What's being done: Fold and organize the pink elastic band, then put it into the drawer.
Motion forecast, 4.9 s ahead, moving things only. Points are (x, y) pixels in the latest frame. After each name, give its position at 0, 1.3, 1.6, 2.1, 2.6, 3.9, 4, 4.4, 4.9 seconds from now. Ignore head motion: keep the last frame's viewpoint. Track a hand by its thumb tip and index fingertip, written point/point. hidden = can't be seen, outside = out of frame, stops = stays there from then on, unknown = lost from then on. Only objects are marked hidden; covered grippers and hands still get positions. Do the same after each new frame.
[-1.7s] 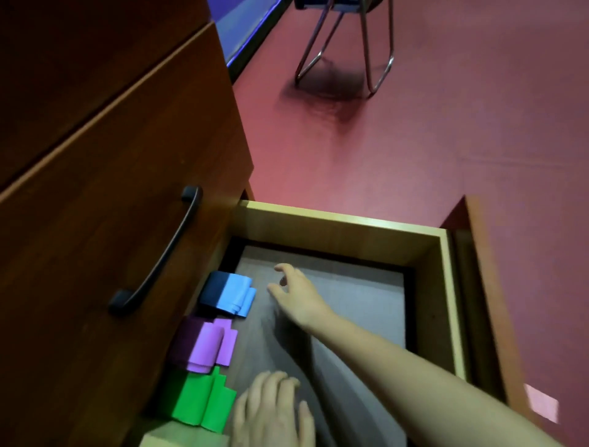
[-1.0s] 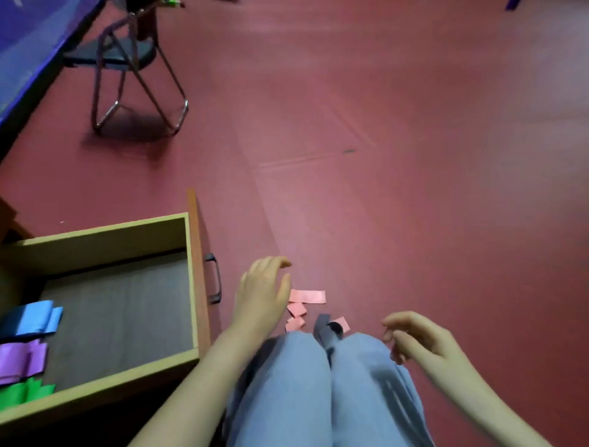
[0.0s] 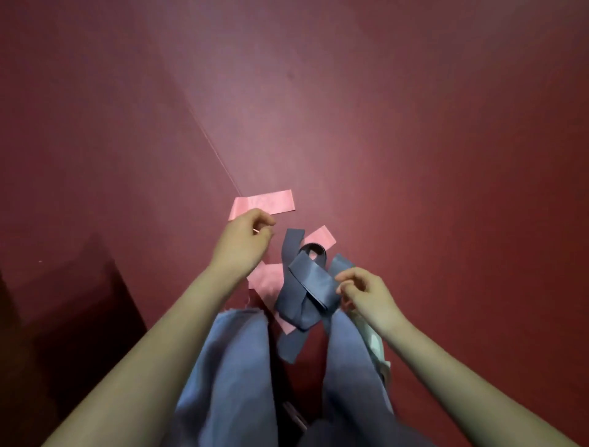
pink elastic band: (262, 277) (248, 269) (238, 248) (239, 244) (238, 236) (244, 248) (238, 246) (243, 251) (248, 240)
pink elastic band: (260, 204) (260, 204) (260, 204) (248, 207) (269, 207) (262, 229) (266, 223) (251, 233) (248, 235)
left hand: (267, 228)/(277, 225) (252, 244)/(265, 247) (234, 235)/(242, 229) (235, 230)/(242, 223) (232, 227)/(241, 222) (237, 232)/(249, 234) (228, 230)/(239, 234) (236, 219)/(253, 222) (240, 226)/(252, 225)
right hand: (348, 287)/(335, 283) (246, 297)/(247, 299) (272, 246)/(261, 232) (255, 216)/(257, 214) (281, 199)/(277, 203) (271, 220)/(257, 216) (279, 210)/(264, 216) (256, 216)/(254, 206) (253, 223)/(257, 210)

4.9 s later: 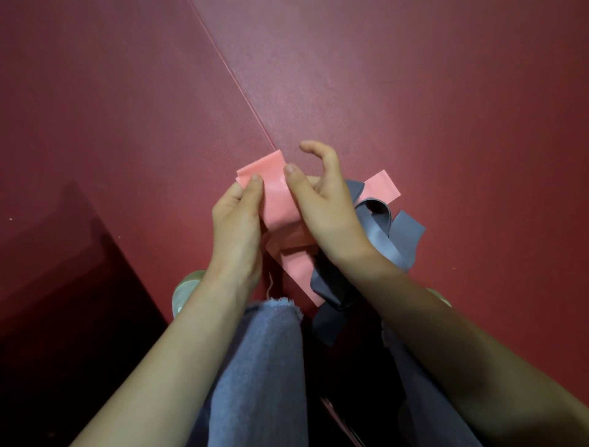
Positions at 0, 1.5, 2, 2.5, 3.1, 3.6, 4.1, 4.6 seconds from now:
pink elastic band: (274, 195) (266, 190) (265, 187) (292, 190) hidden hidden hidden hidden
pink elastic band: (298, 271) (298, 271) (313, 239) (385, 215) hidden hidden hidden hidden
left hand: (260, 173)/(281, 171) (247, 164)/(266, 162) (246, 164)/(264, 160) (266, 141)/(291, 150) unknown
right hand: (282, 168)/(288, 146) (342, 205)/(346, 206) (316, 231)/(316, 228) (347, 198)/(357, 138) unknown

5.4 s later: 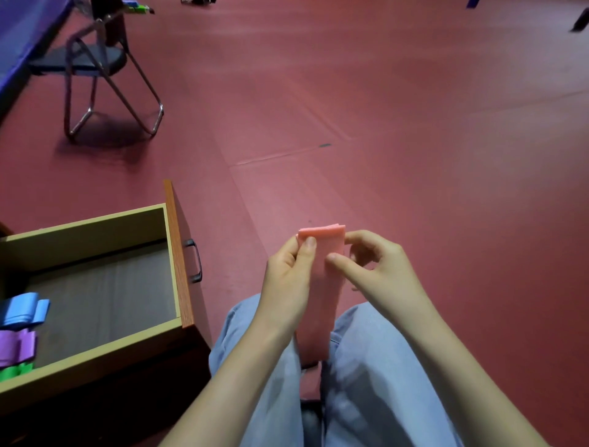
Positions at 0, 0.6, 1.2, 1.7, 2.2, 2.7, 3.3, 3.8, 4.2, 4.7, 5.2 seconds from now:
pink elastic band: (321, 281) (332, 267) (315, 275) (313, 300) (315, 285) (331, 269) (319, 307) (325, 307) (323, 301) (331, 294) (318, 311)
left hand: (314, 233)/(339, 233) (324, 254)/(337, 245) (320, 246)/(323, 259) (301, 239)/(336, 260) (319, 254)/(324, 245) (312, 277)/(326, 286) (299, 256)/(329, 274) (325, 289)/(331, 282) (326, 280)/(330, 271) (304, 271)/(313, 305) (290, 262)/(334, 283)
right hand: (325, 254)/(325, 244) (337, 225)/(339, 215) (328, 224)/(329, 216) (330, 262)/(323, 263) (328, 266)/(322, 262) (339, 252)/(338, 249) (343, 273)/(326, 264) (358, 308)/(342, 259) (331, 309)/(319, 292) (345, 278)/(343, 261) (332, 292)/(328, 282)

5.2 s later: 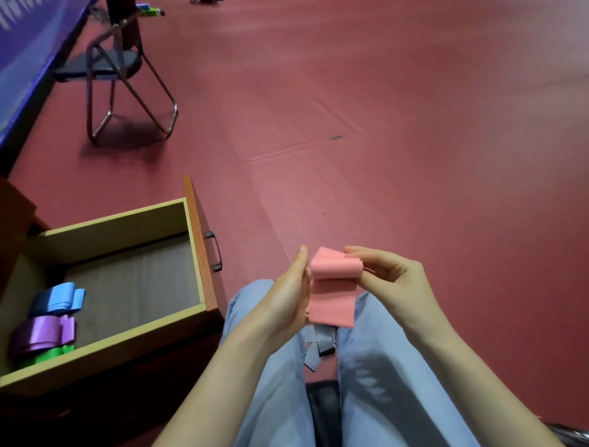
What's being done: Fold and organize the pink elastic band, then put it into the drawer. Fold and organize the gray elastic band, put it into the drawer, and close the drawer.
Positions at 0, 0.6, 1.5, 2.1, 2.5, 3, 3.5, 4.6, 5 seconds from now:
pink elastic band: (334, 286) (365, 270) (343, 259) (131, 268) (76, 250) (68, 266) (68, 274) (68, 274) hidden
left hand: (306, 245)/(349, 263) (364, 258)/(375, 260) (339, 248)/(350, 242) (115, 269)/(118, 258) (61, 254)/(47, 250) (62, 275)/(39, 264) (94, 259)/(88, 254) (316, 245)/(319, 253) (306, 257)/(310, 257)
right hand: (347, 273)/(344, 261) (382, 271)/(364, 275) (359, 265)/(356, 272) (136, 272)/(127, 265) (83, 251)/(82, 247) (82, 263)/(73, 262) (104, 254)/(105, 248) (346, 265)/(338, 265) (351, 287)/(345, 285)

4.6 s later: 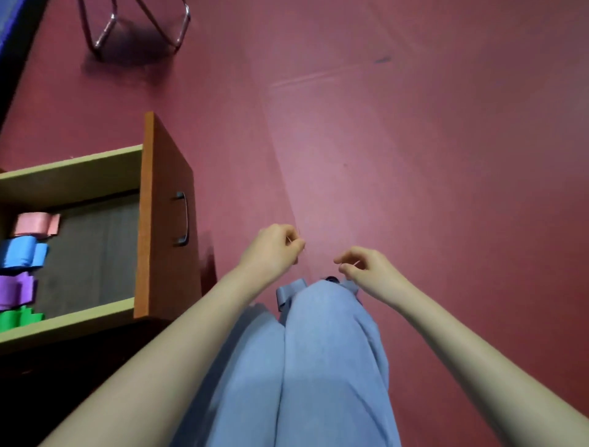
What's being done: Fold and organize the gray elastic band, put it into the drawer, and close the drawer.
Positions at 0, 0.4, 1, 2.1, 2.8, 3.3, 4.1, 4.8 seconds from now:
gray elastic band: (291, 293) (291, 293) (303, 286) (311, 228) (334, 239) (332, 235) (322, 244) (318, 251)
gray elastic band: hidden (331, 276) (318, 292) (330, 257) (333, 241) hidden hidden hidden
gray elastic band: hidden (310, 327) (310, 327) (310, 327) (310, 327) (310, 327) (310, 327) (330, 316)
left hand: (299, 238)/(302, 249) (299, 236)/(302, 239) (296, 278)/(299, 272) (308, 220)/(311, 217) (333, 241)/(337, 240) (332, 231)/(333, 233) (321, 221)/(321, 228) (316, 240)/(316, 246)
right hand: (342, 265)/(332, 262) (353, 277)/(345, 275) (324, 281)/(316, 282) (332, 253)/(330, 249) (335, 242)/(351, 228) (330, 244)/(348, 230) (305, 268)/(305, 274) (356, 274)/(357, 273)

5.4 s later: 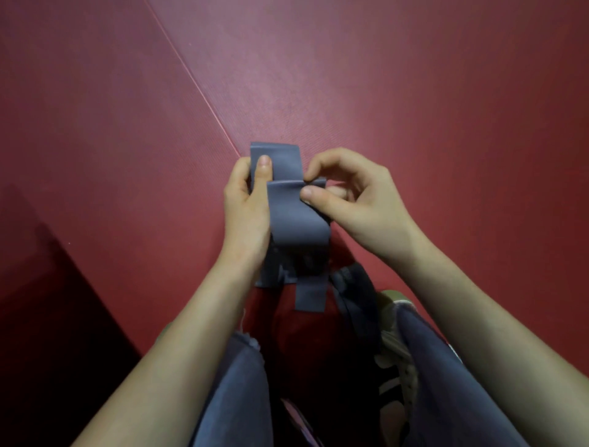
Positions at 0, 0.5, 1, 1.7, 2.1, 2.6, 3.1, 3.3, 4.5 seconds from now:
gray elastic band: (278, 164) (302, 193) (295, 196) (293, 186) (289, 189) (292, 197) (281, 176) (284, 173) hidden
gray elastic band: (300, 226) (312, 203) hidden hidden hidden hidden hidden hidden hidden
gray elastic band: (355, 295) (355, 295) (355, 295) (355, 295) (355, 295) (349, 281) hidden hidden hidden
left hand: (265, 156)/(272, 175) (299, 166)/(314, 159) (287, 170)/(297, 167) (278, 147)/(289, 141) (277, 155)/(284, 145) (281, 168)/(288, 159) (266, 143)/(275, 135) (273, 128)/(299, 128) unknown
right hand: (299, 192)/(308, 180) (313, 167)/(321, 159) (331, 223)/(318, 206) (289, 262)/(291, 266) (351, 239)/(348, 233) (339, 265)/(341, 245) (363, 187)/(349, 149) (432, 235)/(447, 52) unknown

